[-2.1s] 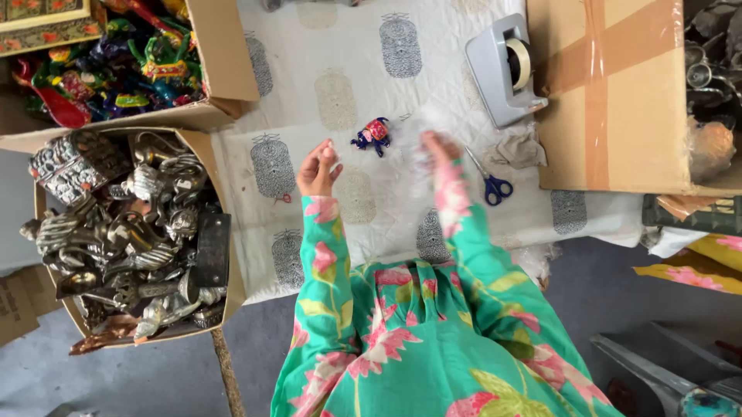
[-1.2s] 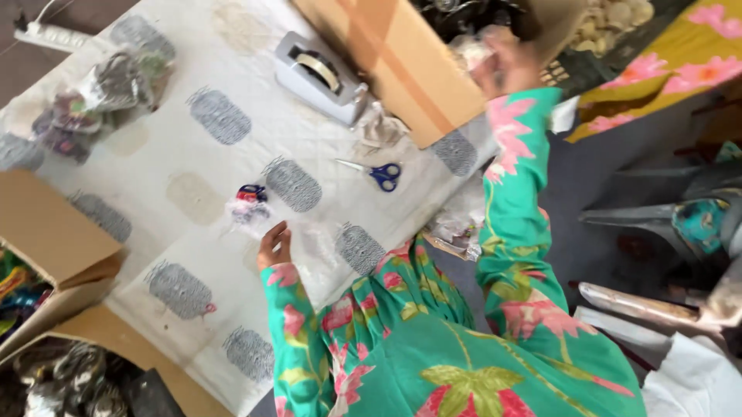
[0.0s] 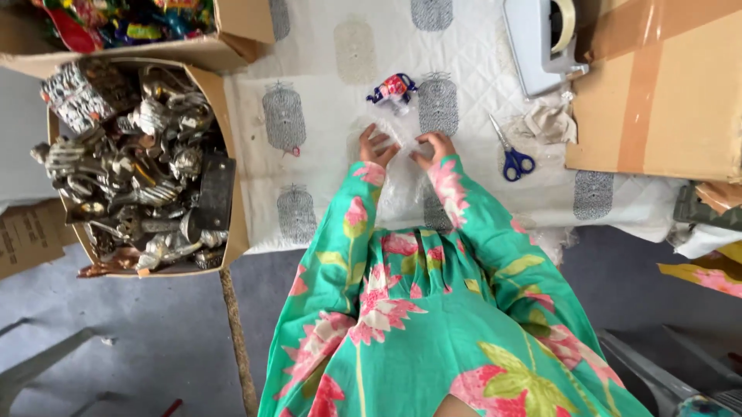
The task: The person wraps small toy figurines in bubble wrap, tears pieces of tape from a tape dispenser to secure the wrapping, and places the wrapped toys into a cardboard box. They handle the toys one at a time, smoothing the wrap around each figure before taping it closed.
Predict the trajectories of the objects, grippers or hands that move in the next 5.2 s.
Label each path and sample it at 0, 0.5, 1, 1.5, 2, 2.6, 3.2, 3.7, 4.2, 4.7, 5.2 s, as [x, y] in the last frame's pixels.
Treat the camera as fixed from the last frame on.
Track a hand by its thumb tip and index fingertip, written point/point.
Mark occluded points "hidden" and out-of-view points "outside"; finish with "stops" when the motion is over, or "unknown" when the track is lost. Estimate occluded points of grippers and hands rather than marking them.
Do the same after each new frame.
clear bubble wrap sheet: [400, 145] [411, 115] [406, 125] [395, 122] [409, 130] [428, 125] [418, 105] [424, 114] [420, 125] [406, 137] [406, 131]
left hand: [397, 145]/[372, 123] [401, 136]/[380, 112] [372, 120]/[359, 109] [353, 121]/[352, 111] [376, 123]/[376, 117] [395, 113]/[391, 102] [379, 110]/[368, 95] [394, 117]/[396, 105] [405, 121]/[406, 112] [385, 104]/[385, 96] [376, 100]/[377, 93]
right hand: [412, 156]/[418, 140] [431, 141]/[426, 130] [433, 127]/[435, 119] [470, 99]/[466, 102] [433, 106]/[435, 106] [462, 93]/[460, 91] [467, 91]/[464, 90] [469, 85]/[465, 100] [418, 120]/[410, 85] [411, 132]/[406, 118] [409, 110]/[407, 104]

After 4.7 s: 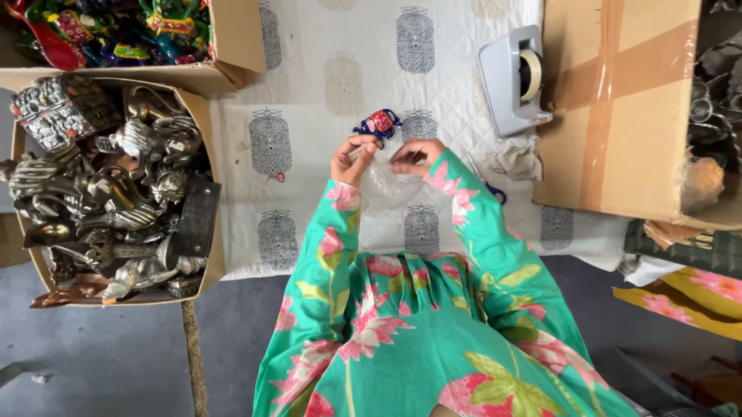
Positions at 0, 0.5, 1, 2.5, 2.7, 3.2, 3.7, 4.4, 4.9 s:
clear bubble wrap sheet: [391, 180] [393, 174] [385, 154] [445, 160] [417, 142] [393, 140] [395, 142] [397, 146] [407, 155]
left hand: [373, 148]/[373, 141] [365, 145]/[366, 138] [385, 154]/[372, 145] [412, 204]/[402, 196] [403, 184]/[393, 167] [375, 173]/[368, 164] [368, 165]/[368, 166] [361, 169]/[363, 169] [390, 182]/[384, 171]
right hand: [396, 175]/[391, 162] [397, 156]/[394, 150] [403, 148]/[401, 149] [466, 106]/[446, 111] [456, 105]/[435, 119] [407, 171]/[409, 166] [419, 163]/[423, 169] [423, 165]/[425, 173] [413, 170]/[410, 155]

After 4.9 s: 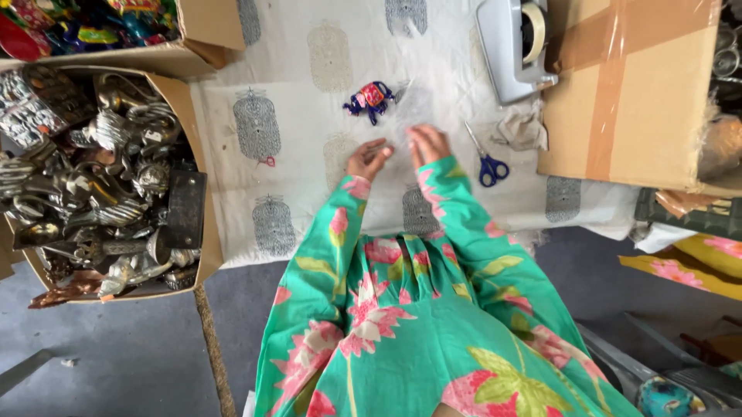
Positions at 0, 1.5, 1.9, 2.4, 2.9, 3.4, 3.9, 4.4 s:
left hand: [390, 157]/[383, 145] [380, 154]/[379, 151] [367, 153]/[363, 154] [372, 152]/[361, 149] [390, 165]/[388, 145] [383, 159]/[380, 146] [386, 152]/[375, 154] [390, 156]/[386, 154]
right hand: [412, 144]/[408, 128] [390, 177]/[397, 138] [412, 197]/[412, 138] [370, 193]/[370, 158] [404, 153]/[396, 150] [407, 151]/[403, 141] [404, 148]/[402, 140] [398, 149]/[398, 133]

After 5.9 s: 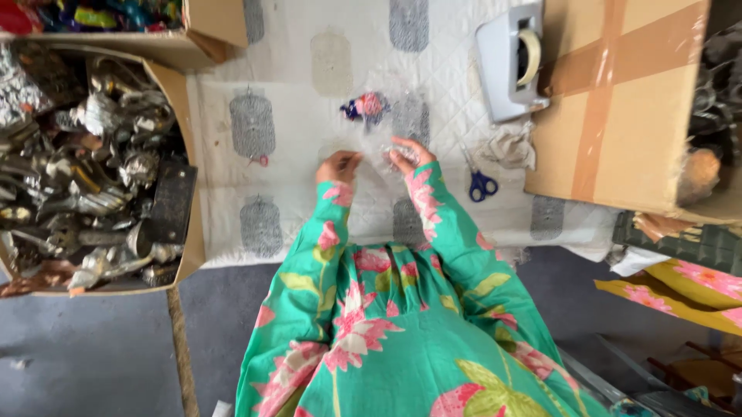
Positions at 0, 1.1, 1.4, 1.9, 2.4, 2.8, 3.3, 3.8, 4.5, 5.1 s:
blue and red elephant figurine: [365, 108] [365, 108] [365, 108] [365, 108] [365, 108] [365, 108] [365, 108] [371, 96] [412, 150] [394, 153]
clear bubble wrap sheet: [391, 130] [405, 126] [397, 136] [402, 137] [399, 131] [392, 126] [390, 131] [388, 141] [397, 138] [398, 138]
left hand: [360, 156]/[355, 156] [395, 163]/[386, 136] [382, 154]/[376, 139] [388, 160]/[380, 147] [391, 164]/[379, 150] [370, 210]/[377, 202] [390, 197]/[384, 155] [400, 218]/[392, 158] [387, 184]/[378, 142] [371, 187]/[369, 121]
right hand: [392, 153]/[393, 138] [402, 158]/[398, 159] [602, 140]/[605, 133] [659, 162]/[673, 162] [477, 141]/[518, 115] [384, 162]/[390, 126] [413, 111]/[413, 98] [372, 111]/[375, 84] [402, 160]/[414, 137] [393, 172]/[395, 134]

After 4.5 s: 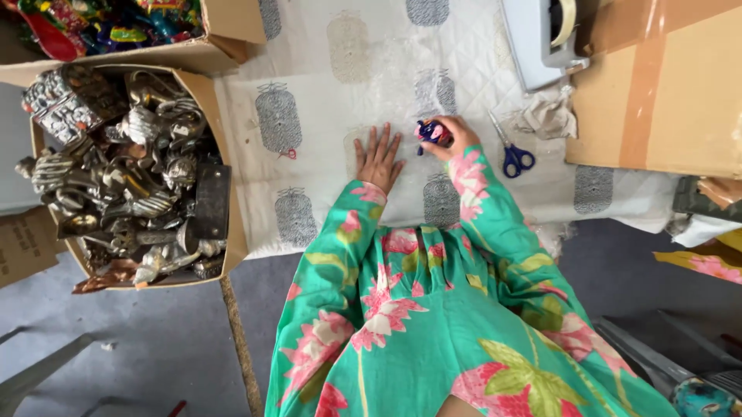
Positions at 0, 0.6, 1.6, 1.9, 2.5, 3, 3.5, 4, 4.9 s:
blue and red elephant figurine: [432, 133] [415, 139] [416, 125] [416, 121] [418, 122] [418, 120] [423, 123] [421, 129] [413, 139]
clear bubble wrap sheet: [417, 122] [417, 123] [419, 116] [421, 105] [423, 99] [423, 101] [428, 106] [426, 112] [422, 122]
left hand: [411, 170]/[396, 129] [394, 176]/[384, 110] [403, 160]/[401, 157] [421, 148]/[419, 126] [421, 132]/[417, 122] [412, 145]/[425, 113] [415, 133]/[424, 111] [411, 139]/[424, 105] [412, 149]/[401, 132]
right hand: [422, 145]/[432, 120] [415, 158]/[413, 119] [435, 159]/[438, 138] [434, 137]/[438, 130] [430, 123]/[436, 121] [429, 116]/[436, 113] [417, 143]/[431, 103] [417, 153]/[431, 121] [421, 138]/[433, 136]

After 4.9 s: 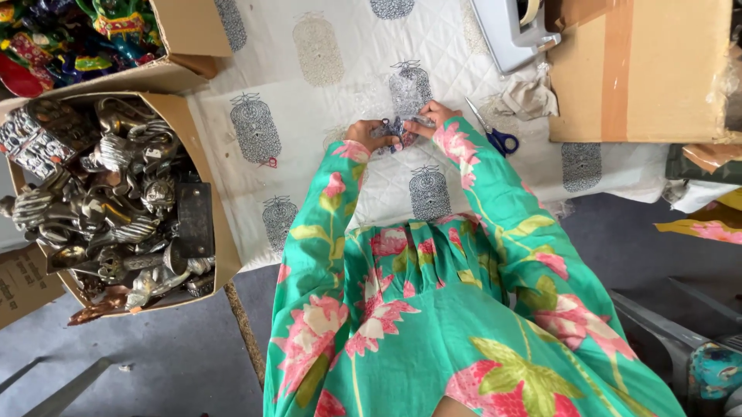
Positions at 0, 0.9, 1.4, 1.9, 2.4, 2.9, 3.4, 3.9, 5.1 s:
clear bubble wrap sheet: [405, 114] [407, 117] [404, 114] [406, 120] [408, 122] [400, 124] [390, 140] [388, 136] [403, 128]
left hand: [397, 142]/[385, 126] [418, 163]/[401, 124] [399, 161]/[390, 122] [398, 151]/[391, 122] [400, 145]/[391, 123] [395, 140]/[385, 128] [397, 162]/[380, 152] [383, 147]/[356, 125] [399, 150]/[380, 132]
right hand: [404, 130]/[418, 126] [432, 109]/[439, 108] [403, 161]/[398, 118] [411, 147]/[401, 117] [412, 147]/[410, 115] [407, 134]/[409, 118] [395, 128]/[406, 114] [393, 131]/[403, 116] [401, 146]/[400, 110]

